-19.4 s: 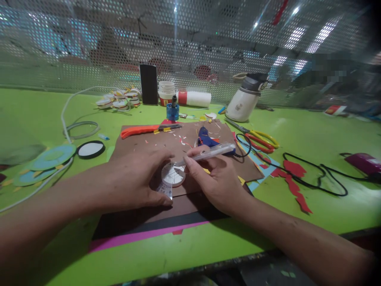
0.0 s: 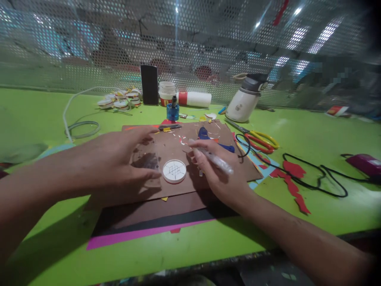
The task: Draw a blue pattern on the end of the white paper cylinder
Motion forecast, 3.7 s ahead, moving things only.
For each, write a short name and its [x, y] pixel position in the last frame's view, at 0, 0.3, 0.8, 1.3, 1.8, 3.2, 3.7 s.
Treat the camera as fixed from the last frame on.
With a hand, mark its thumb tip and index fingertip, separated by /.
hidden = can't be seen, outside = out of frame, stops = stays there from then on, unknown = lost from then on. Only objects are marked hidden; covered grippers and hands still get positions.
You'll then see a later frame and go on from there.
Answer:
white translucent pen: [214, 160] [206, 154] [219, 136] [228, 132] [225, 137] [228, 140] [238, 132]
small clear plastic ruler: hidden [143, 156] [139, 157] [141, 158] [141, 159] [134, 168] [134, 168]
right hand: [191, 152]/[186, 148] [193, 154]/[186, 144] [197, 125]/[199, 137] [209, 122]/[212, 131] [201, 124]/[211, 140] [202, 131]/[209, 145] [212, 114]/[222, 133]

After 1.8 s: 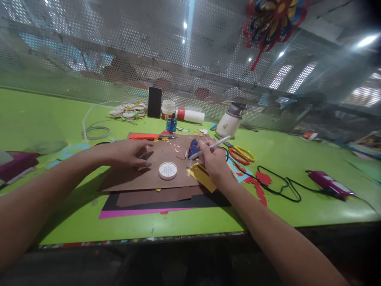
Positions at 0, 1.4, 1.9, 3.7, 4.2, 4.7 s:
white translucent pen: [210, 148] [210, 150] [219, 145] [218, 139] [212, 139] [204, 146]
small clear plastic ruler: [143, 159] [136, 163] stops
left hand: [149, 166]/[154, 149] [144, 140]/[150, 138] [152, 145]/[158, 145] unknown
right hand: [192, 136]/[200, 150] [191, 141]/[197, 153] [201, 130]/[209, 145] [210, 139]/[210, 126] [207, 145]/[206, 130] [194, 144]/[199, 138]

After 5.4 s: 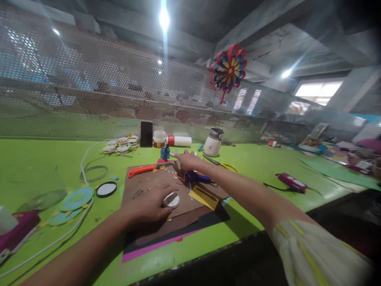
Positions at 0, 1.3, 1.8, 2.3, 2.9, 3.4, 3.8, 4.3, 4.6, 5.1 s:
white translucent pen: [177, 157] [181, 165] stops
short white paper cylinder: [172, 200] [172, 202] [173, 201] [173, 201] [173, 202] [176, 208] stops
small blue paint jar: [165, 153] [165, 153] [166, 154] [167, 154] [164, 171] [166, 175] [165, 176] [169, 176] stops
black pen with blue-painted tip: [167, 147] [167, 147] [167, 147] [168, 146] [169, 161] [169, 169] [169, 170] [177, 163] [183, 160] [189, 168]
right hand: [176, 167]/[177, 159] [196, 172]/[189, 166] unknown

